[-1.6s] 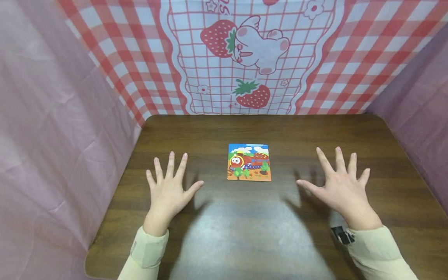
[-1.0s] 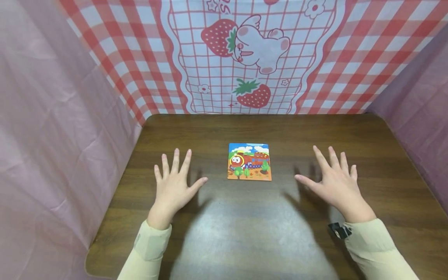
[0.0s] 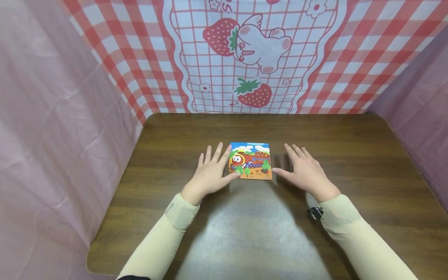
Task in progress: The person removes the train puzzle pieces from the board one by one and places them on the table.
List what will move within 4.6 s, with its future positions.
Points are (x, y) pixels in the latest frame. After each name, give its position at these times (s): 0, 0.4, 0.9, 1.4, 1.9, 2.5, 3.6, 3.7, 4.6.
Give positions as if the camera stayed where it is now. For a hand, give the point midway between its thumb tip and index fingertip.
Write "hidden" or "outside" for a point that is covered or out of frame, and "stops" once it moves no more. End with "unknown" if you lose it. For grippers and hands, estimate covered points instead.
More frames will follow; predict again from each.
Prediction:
jigsaw piece with white cloud and red train car: (262, 151) (262, 151) (262, 151) (262, 151) (262, 151) (261, 150) (261, 149) (263, 148) (298, 148)
left hand: (239, 158) (250, 156) (257, 158) (258, 162) (261, 163) unknown
right hand: (283, 156) (275, 153) (272, 150) (267, 151) (266, 151) (267, 147) (268, 144) (270, 143) (305, 144)

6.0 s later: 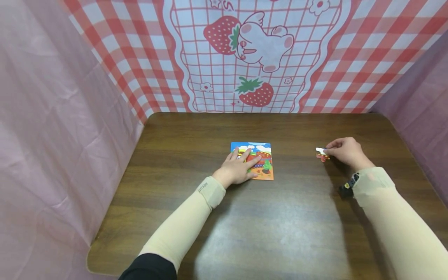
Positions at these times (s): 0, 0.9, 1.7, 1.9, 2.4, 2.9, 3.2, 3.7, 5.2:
right hand: (328, 149) (325, 153) (321, 146) (314, 143) (281, 146) (260, 151) (258, 153) (258, 154) (260, 149)

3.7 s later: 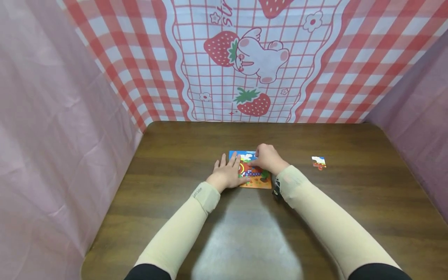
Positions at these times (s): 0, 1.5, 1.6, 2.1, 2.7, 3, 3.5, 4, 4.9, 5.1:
jigsaw piece with blue sky and clouds: (249, 157) (248, 157) (247, 157) (248, 157) (249, 154) (250, 154) (249, 156) (258, 151) (296, 152) (299, 155)
right hand: (256, 162) (258, 156) (258, 156) (258, 157) (260, 155) (260, 155) (259, 156) (268, 152) (305, 154) (308, 156)

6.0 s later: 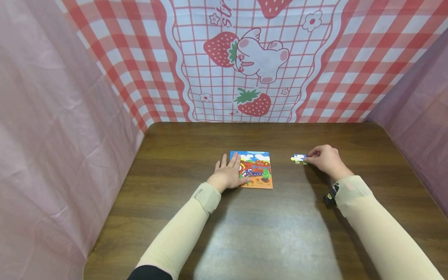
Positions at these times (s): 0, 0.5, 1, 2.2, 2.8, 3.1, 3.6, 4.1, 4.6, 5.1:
right hand: (309, 158) (306, 160) (307, 155) (281, 151) (258, 152) (247, 153) (244, 158) stops

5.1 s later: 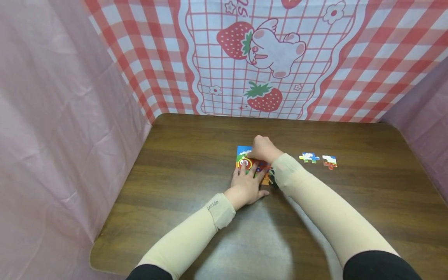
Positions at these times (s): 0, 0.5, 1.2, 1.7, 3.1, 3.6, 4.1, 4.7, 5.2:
jigsaw corner piece with blue sky and green hill: (244, 153) (244, 153) (244, 153) (244, 153) (244, 153) (245, 153) (254, 151) (280, 151) (290, 154)
right hand: (254, 156) (251, 156) (252, 154) (243, 156) (252, 154) (252, 151) (260, 147) (286, 146) (295, 150)

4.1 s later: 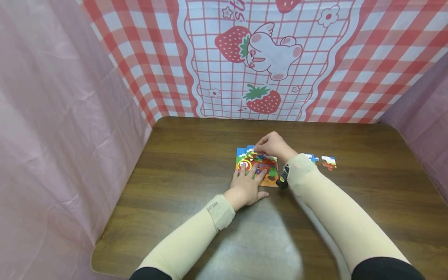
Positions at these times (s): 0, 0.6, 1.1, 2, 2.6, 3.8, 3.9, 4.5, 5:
jigsaw corner piece with blue sky and green hill: (253, 152) (279, 152) (288, 155) (288, 157) (288, 158) (288, 158) (288, 158) hidden hidden
right hand: (259, 148) (284, 147) (294, 151) (291, 155) (291, 156) (287, 154) (283, 156) (273, 166) (270, 165)

